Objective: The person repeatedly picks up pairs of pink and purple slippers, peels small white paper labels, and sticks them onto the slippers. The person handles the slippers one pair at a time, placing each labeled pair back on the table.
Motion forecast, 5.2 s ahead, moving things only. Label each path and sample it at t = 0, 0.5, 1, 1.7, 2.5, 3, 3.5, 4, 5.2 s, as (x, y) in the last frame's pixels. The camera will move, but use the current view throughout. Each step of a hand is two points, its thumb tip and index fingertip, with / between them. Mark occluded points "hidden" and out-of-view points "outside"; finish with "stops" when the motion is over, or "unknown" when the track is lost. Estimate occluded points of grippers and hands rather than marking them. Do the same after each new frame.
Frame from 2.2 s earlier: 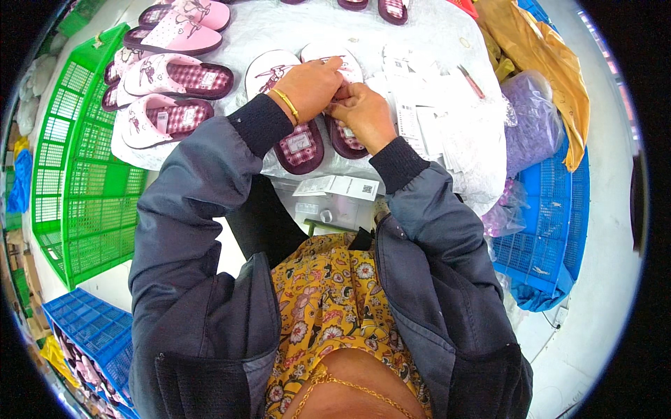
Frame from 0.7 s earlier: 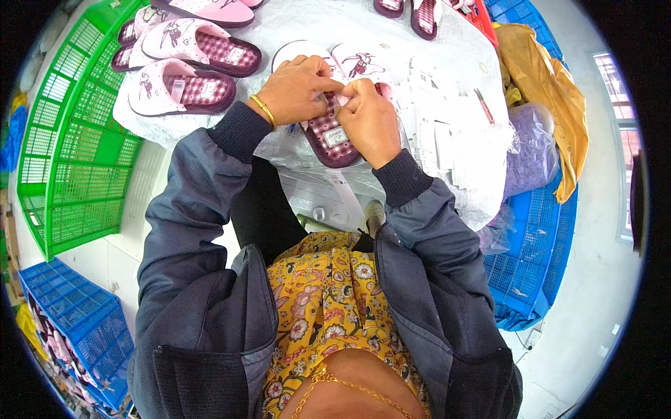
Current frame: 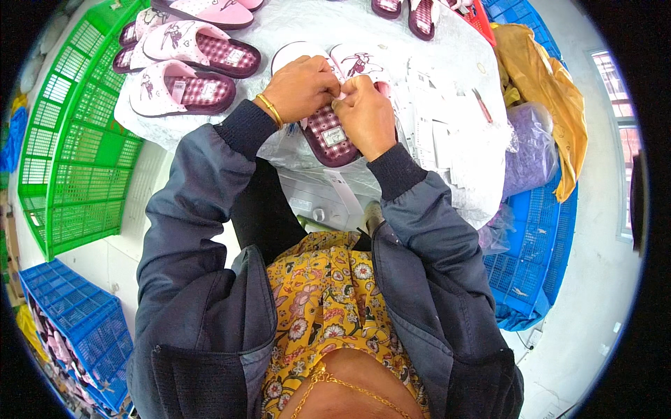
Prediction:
pair of pink and purple slippers: (338, 103) (335, 105) (335, 106) (341, 105) (345, 99) (330, 98) (338, 99) (345, 102) (338, 89)
bunch of paper hang tags: (333, 186) (334, 189) (337, 193) (332, 188) (365, 146) (363, 155) stops
left hand: (328, 96)/(332, 91) (324, 93)/(330, 87) (327, 90)/(332, 81) (330, 87)/(330, 80) (329, 81)/(335, 75) (315, 87)/(315, 80) (312, 75)/(308, 69) (339, 86)/(337, 82) (351, 119)/(354, 114)
right hand: (342, 102)/(347, 92) (341, 99)/(347, 91) (338, 101)/(347, 91) (331, 185)/(336, 149) (392, 118)/(389, 104) (367, 138)/(370, 121) (371, 139)/(369, 122) (378, 124)/(376, 116) (363, 122)/(367, 110)

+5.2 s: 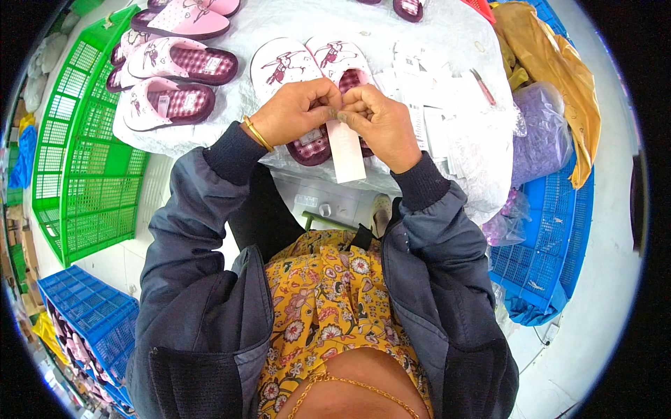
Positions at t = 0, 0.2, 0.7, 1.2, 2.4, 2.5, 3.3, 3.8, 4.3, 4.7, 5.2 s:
pair of pink and purple slippers: (315, 84) (315, 83) (314, 83) (314, 84) (317, 95) (315, 95) outside hidden hidden hidden hidden
pair of pink and purple slippers: (404, 7) (404, 7) (404, 7) (404, 7) (404, 7) (404, 7) (404, 7) outside (381, 2) (310, 93) (316, 100)
left hand: (332, 113)/(335, 109) (329, 115)/(331, 110) (328, 116)/(326, 111) (329, 117)/(324, 111) (270, 85)/(269, 75) (252, 84)/(249, 77) (249, 96)/(245, 91) (246, 106)/(244, 99) (257, 103)/(248, 88) (243, 86)/(248, 77) (246, 82)/(247, 77)
right hand: (344, 115)/(348, 102) (343, 118)/(347, 104) (341, 119)/(347, 100) (341, 121)/(344, 100) (337, 110)/(348, 91) (329, 104)/(343, 80) outside outside outside (313, 97)/(316, 80) (437, 83)/(444, 72)

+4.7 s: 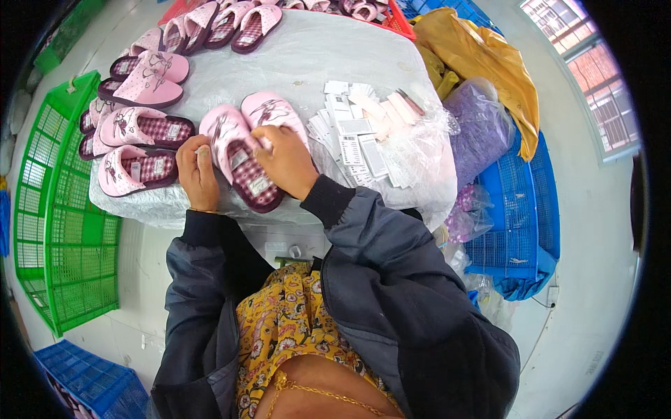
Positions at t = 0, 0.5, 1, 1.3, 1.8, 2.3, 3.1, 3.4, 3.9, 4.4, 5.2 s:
pink paper hang tag: (367, 106) (361, 103) (353, 144) (342, 195) (356, 161) (394, 142) (405, 186) (406, 185) (404, 181) (399, 181) (370, 214)
left hand: (201, 149)/(203, 141) (203, 146)/(203, 141) (204, 139)/(200, 132) (308, 156)/(320, 171) (351, 137)/(350, 143) (394, 126)/(397, 129) (403, 173)/(402, 174) (390, 168)/(391, 166) (382, 164)/(382, 162) (378, 165)/(383, 162) (369, 203)/(374, 208)
right hand: (260, 150)/(261, 135) (367, 111)/(372, 99) (379, 99)/(375, 95) (352, 193)/(349, 188) (401, 183)/(403, 174) (393, 180)/(391, 176) (430, 192)/(432, 175) (412, 196)/(411, 182) (398, 197)/(393, 193) (394, 198)/(391, 195) (384, 213)/(384, 206)

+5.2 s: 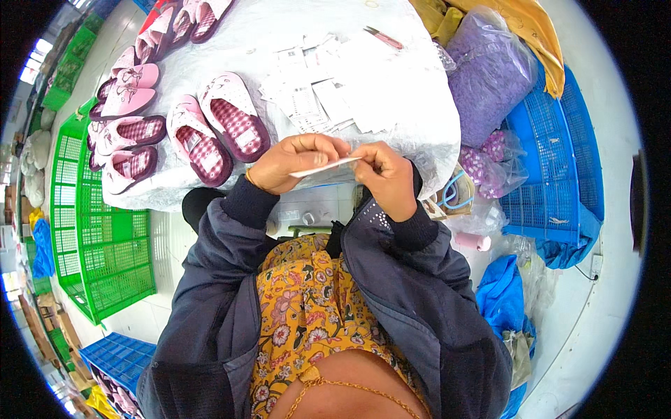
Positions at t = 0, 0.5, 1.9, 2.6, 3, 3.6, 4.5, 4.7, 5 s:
pink paper hang tag: (323, 168) (307, 191) hidden hidden (284, 228) (289, 228) hidden hidden hidden
long white barcode label: hidden (305, 106) (298, 106) (303, 169) (287, 192) (301, 192) (307, 171) (301, 196) (308, 186)
left hand: (319, 154)/(332, 159) (316, 180)/(329, 173) (290, 122)/(290, 121) (295, 186)/(285, 162) (293, 171)/(293, 168) (300, 167)/(295, 163) (301, 171)/(301, 170) (300, 171)/(303, 175) (303, 169)/(301, 168)
right hand: (355, 165)/(354, 157) (343, 181)/(339, 173) (337, 157)/(335, 149) (309, 143)/(310, 141) (312, 160)/(311, 152) (314, 168)/(316, 160) (315, 170)/(318, 158) (311, 179)/(313, 172) (317, 175)/(322, 169)

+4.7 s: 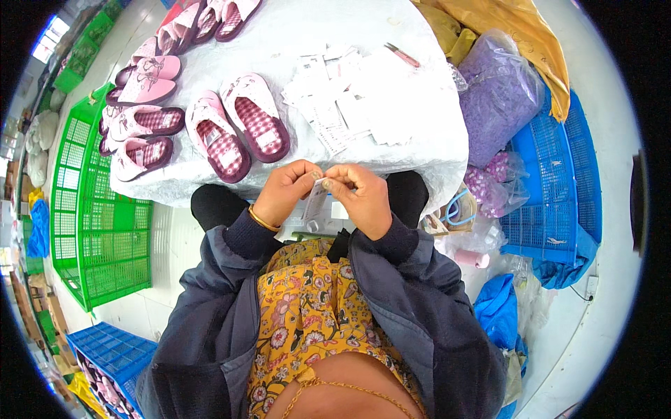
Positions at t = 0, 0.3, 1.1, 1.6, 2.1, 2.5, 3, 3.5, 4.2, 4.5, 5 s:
pink paper hang tag: hidden hidden (345, 194) (347, 185) (351, 183) (350, 193) (335, 217) (340, 209) (353, 208) (355, 194) (357, 196)
long white barcode label: (317, 199) (324, 191) hidden hidden hidden hidden (341, 201) (349, 185) (354, 182) (353, 173) (356, 176)
white label with grey print: hidden (329, 95) (326, 96) (341, 116) (351, 139) (347, 169) (345, 194) (354, 180) (359, 179) stops
small white printed label: hidden hidden hidden hidden hidden hidden (316, 68) (316, 68) (318, 73) (353, 108) (364, 128)
left hand: (316, 176)/(319, 181) (320, 174)/(318, 173) (326, 93)/(310, 95) (329, 117)/(319, 115) (335, 146)/(331, 140) (343, 153)/(345, 156) (340, 170)/(338, 168) (344, 113)/(336, 109) (318, 55)/(314, 58) (335, 106)/(337, 102) (346, 132)/(349, 126)
right hand: (327, 184)/(329, 178) (333, 181)/(339, 176) (352, 172)/(354, 164) (366, 147)/(369, 133) (366, 140)/(368, 128) (356, 161)/(356, 154) (350, 175)/(357, 164) (356, 166)/(355, 156) (363, 166)/(361, 161) (367, 137)/(367, 124) (369, 141)/(366, 133)

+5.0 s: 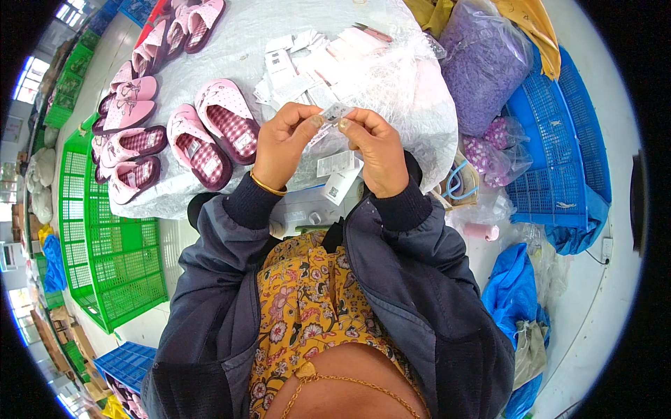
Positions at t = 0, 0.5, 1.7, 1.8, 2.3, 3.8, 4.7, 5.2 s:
pair of pink and purple slippers: (213, 133) (213, 133) (205, 141) (208, 141) (210, 139) (192, 147) (197, 141) (196, 141)
pink paper hang tag: (340, 184) (326, 199) (253, 212) (246, 219) (263, 207) hidden hidden hidden
long white barcode label: (335, 164) (333, 181) (251, 204) (252, 204) (245, 210) (238, 198) (247, 202) (248, 203)
white label with grey print: (339, 162) (336, 180) (251, 201) (252, 201) (245, 207) hidden hidden hidden
small white printed label: (333, 114) (322, 163) hidden hidden hidden hidden hidden hidden
left hand: (317, 122)/(321, 114) (319, 157)/(317, 157) (221, 120)/(221, 116) (220, 122)/(222, 119) (220, 124)/(228, 122) (195, 118)/(194, 113) (210, 146)/(210, 132) (212, 146)/(210, 131)
right hand: (343, 126)/(340, 119) (329, 162)/(331, 158) (231, 128)/(234, 126) (235, 133)/(240, 126) (235, 133)/(242, 124) (217, 122)/(218, 121) (226, 143)/(219, 132) (225, 141)/(219, 130)

